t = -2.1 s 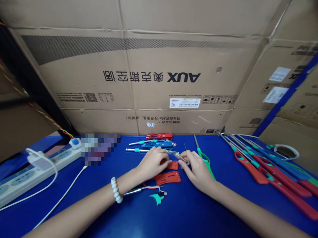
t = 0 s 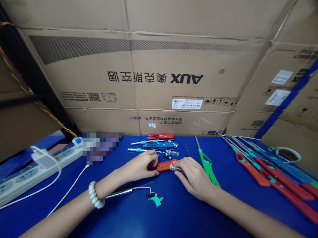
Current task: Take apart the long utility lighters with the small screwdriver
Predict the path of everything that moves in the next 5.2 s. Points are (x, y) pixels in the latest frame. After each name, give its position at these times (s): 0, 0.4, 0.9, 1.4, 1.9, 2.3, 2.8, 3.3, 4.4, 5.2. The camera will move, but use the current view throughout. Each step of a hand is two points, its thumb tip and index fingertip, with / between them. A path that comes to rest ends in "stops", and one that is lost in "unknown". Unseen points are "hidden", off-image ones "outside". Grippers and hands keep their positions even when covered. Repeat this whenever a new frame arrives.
metal lighter nozzle with wires: (115, 194) (115, 194) (118, 193) (121, 192) (135, 170) (129, 167) (129, 167) (129, 167) (129, 167) hidden
orange lighter shell half: (163, 165) (164, 164) (163, 158) (160, 158) stops
orange lighter shell half: (161, 169) (163, 168) (163, 161) (160, 162) stops
teal plastic trigger: (157, 200) (157, 200) (157, 200) (157, 200) (157, 200) (157, 200) (156, 173) (156, 170) hidden hidden
green utility lighter: (207, 165) (207, 165) (207, 165) (207, 165) (207, 165) (207, 165) (207, 165) (208, 167) (189, 202) (165, 176)
left hand: (157, 171)/(153, 167) (160, 172)/(158, 166) (156, 162)/(158, 160) (130, 189)/(135, 183) (146, 169)/(146, 173) (157, 194)/(156, 183) (151, 171)/(155, 173) (151, 167)/(156, 166) (162, 181)/(162, 178) (158, 177)/(153, 174)
right hand: (177, 171)/(175, 171) (178, 169)/(176, 169) (179, 167)/(177, 168) (174, 176)/(173, 175) (176, 172)/(177, 171) (177, 166)/(179, 168) (191, 149)/(193, 152) (198, 152)/(202, 150) (177, 196)/(173, 190) (174, 185)/(165, 173)

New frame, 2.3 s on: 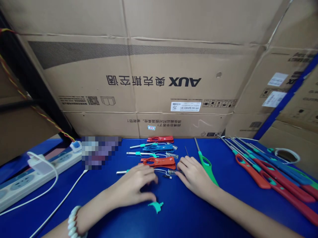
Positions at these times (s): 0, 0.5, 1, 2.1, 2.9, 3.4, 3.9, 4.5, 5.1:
teal plastic trigger: (157, 206) (155, 177) (155, 173) hidden hidden hidden hidden hidden hidden
green utility lighter: (206, 167) (206, 167) (207, 170) (190, 205) (166, 180) stops
left hand: (157, 199)/(156, 187) (151, 175)/(155, 177) (150, 171)/(155, 170) (162, 186)/(162, 183) (157, 181)/(152, 179) (157, 183)/(150, 179) stops
right hand: (177, 170)/(179, 171) (191, 152)/(192, 155) (197, 155)/(202, 153) (177, 201)/(173, 195) (174, 189)/(165, 177) (175, 190)/(166, 178) (174, 185)/(167, 177) (176, 183)/(167, 180) (175, 189)/(167, 178)

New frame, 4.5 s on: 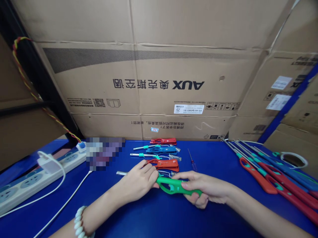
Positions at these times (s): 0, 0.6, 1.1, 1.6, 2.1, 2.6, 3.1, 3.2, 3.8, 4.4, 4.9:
green utility lighter: (170, 184) (170, 183) (170, 183) (170, 182) (170, 181) (171, 181) (171, 180) (170, 180) (171, 192) (172, 215) (162, 220)
left hand: (162, 185)/(153, 180) (161, 185)/(153, 182) (162, 184)/(153, 180) (161, 181)/(153, 178) (162, 182)/(154, 178) (162, 181)/(155, 177) (161, 179)/(155, 178) (159, 180)/(155, 180) (165, 195)/(158, 190) (164, 211)/(156, 208) (155, 216)/(148, 218)
right hand: (181, 185)/(171, 181) (180, 191)/(171, 180) (180, 186)/(172, 182) (179, 186)/(172, 180) (181, 186)/(173, 179) (182, 185)/(173, 178) (183, 186)/(173, 175) (183, 188)/(171, 176) (180, 203)/(167, 190) (179, 223)/(172, 227) (174, 228)/(167, 215)

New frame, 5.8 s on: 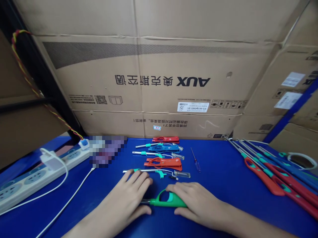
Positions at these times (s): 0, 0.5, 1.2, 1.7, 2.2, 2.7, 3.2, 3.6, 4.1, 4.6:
green utility lighter: (163, 201) (159, 196) stops
small red screwdriver: (196, 161) (196, 161) (203, 164) (198, 173) (196, 177) (199, 183) (194, 180) (201, 176) (198, 175) (199, 171)
left hand: (151, 207)/(152, 185) (173, 203)/(184, 190) (171, 201)/(181, 200) (170, 202)/(182, 200) (170, 202)/(183, 200) (171, 204)/(183, 201) stops
right hand: (176, 215)/(167, 194) (198, 163)/(200, 159) (203, 161)/(202, 161) (197, 173)/(196, 176) (196, 177)/(193, 177) (196, 183)/(190, 175) (195, 175)/(192, 174) (201, 178)/(201, 171) (205, 164)/(195, 164) (203, 159)/(194, 164)

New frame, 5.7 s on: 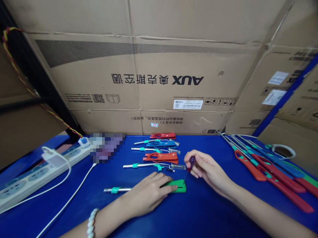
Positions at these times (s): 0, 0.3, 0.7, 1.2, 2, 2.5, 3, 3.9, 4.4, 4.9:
small red screwdriver: (191, 165) (192, 167) (193, 164) (192, 164) (191, 164) (192, 164) (194, 153) (194, 157) stops
right hand: (195, 153)/(187, 161) (193, 163)/(191, 162) (193, 158)/(191, 159) (192, 158)/(189, 160) (196, 155)/(188, 158) (195, 159)/(191, 160) (198, 150)/(190, 152) (183, 180)/(184, 185) (181, 178)/(184, 186) (184, 172)/(184, 178)

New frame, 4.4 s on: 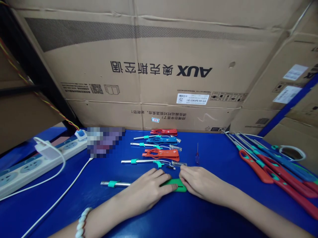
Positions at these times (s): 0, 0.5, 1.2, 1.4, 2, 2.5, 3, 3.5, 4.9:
green utility lighter: (156, 185) (156, 185) (160, 186) (158, 186) (162, 188) (163, 191) (163, 191) (165, 191) (163, 187)
left hand: (165, 190)/(179, 187) (165, 190)/(179, 187) (164, 184)/(173, 179) (157, 175)/(161, 177) (156, 193)/(158, 196) (155, 200)/(156, 202) (154, 197)/(156, 202) (153, 193)/(158, 201) (154, 189)/(157, 196)
right hand: (183, 177)/(185, 185) (185, 171)/(186, 177) (184, 178)/(180, 175) (179, 190)/(175, 181) (178, 196)/(174, 189) (182, 194)/(177, 192) (179, 201)/(172, 193) (177, 204)/(174, 201) (175, 192)/(174, 186)

